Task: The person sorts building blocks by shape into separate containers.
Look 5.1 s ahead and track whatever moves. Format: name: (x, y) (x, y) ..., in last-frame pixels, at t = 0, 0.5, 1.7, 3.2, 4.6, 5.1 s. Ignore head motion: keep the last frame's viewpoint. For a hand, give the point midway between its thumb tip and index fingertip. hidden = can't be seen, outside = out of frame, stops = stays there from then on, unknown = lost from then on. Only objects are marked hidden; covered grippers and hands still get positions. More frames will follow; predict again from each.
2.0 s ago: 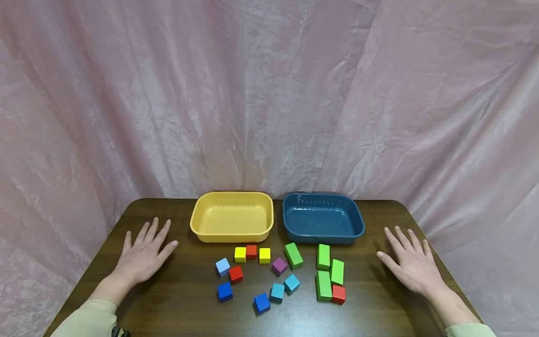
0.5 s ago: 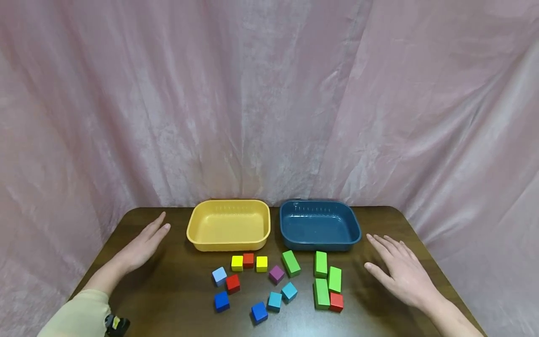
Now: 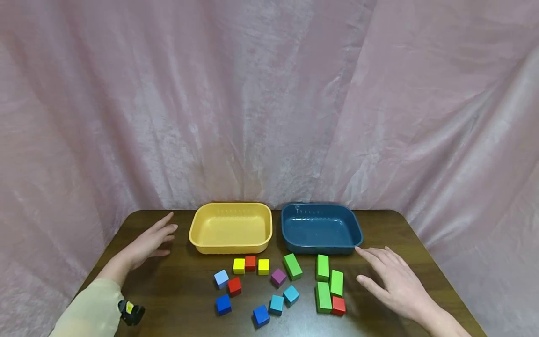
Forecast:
red cube block: (339, 306) (339, 306) (339, 306) (339, 305) (337, 257) (321, 237)
left hand: (174, 218) (179, 219) (193, 215) stops
right hand: (352, 262) (345, 279) (341, 307) (340, 307) (338, 259) (323, 237)

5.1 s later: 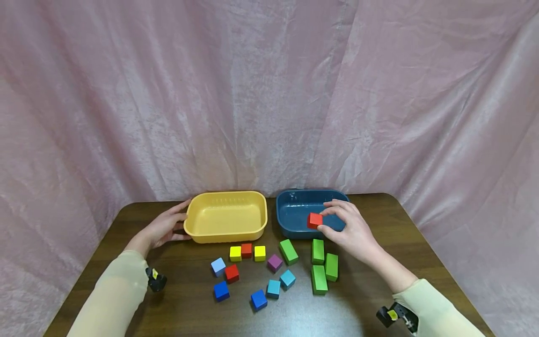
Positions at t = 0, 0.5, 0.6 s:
red cube block: (315, 221) (300, 204) (295, 201)
right hand: (317, 222) (301, 205) (297, 202)

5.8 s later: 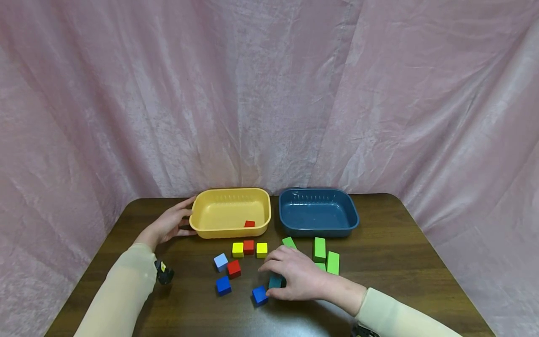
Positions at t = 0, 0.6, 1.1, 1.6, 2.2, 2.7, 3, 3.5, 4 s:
dark blue cube block: (260, 296) (260, 296) (260, 295) (258, 291) (255, 276) (258, 254) (260, 244) (260, 226) (256, 213)
right hand: (261, 281) (259, 292) (258, 292) (256, 290) (255, 274) (257, 254) (260, 244) (261, 227) (256, 214)

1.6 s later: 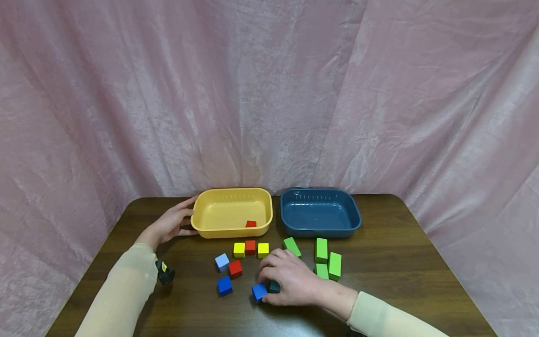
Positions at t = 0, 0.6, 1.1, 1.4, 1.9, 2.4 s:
dark blue cube block: (259, 292) (257, 277) (260, 255) (262, 245) (262, 226) (258, 213)
right hand: (258, 291) (257, 275) (259, 255) (261, 244) (263, 228) (258, 214)

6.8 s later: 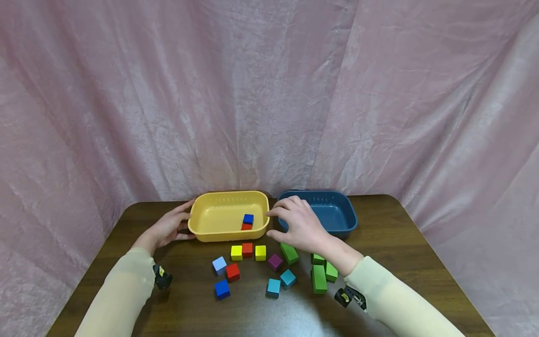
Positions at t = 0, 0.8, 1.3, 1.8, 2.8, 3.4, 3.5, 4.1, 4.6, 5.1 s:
teal cube block: (273, 288) (273, 288) (273, 288) (273, 288) (273, 288) (274, 287) (274, 287) (273, 287) (271, 283) (274, 258)
right hand: (265, 225) (270, 247) (272, 263) (272, 282) (273, 288) (273, 287) (273, 287) (273, 286) (271, 282) (273, 259)

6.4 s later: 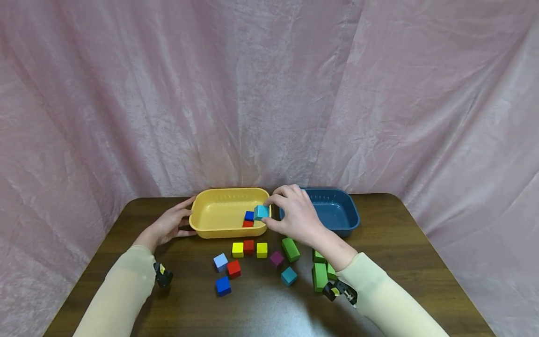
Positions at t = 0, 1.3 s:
teal cube block: (262, 213) (261, 199)
right hand: (262, 214) (260, 199)

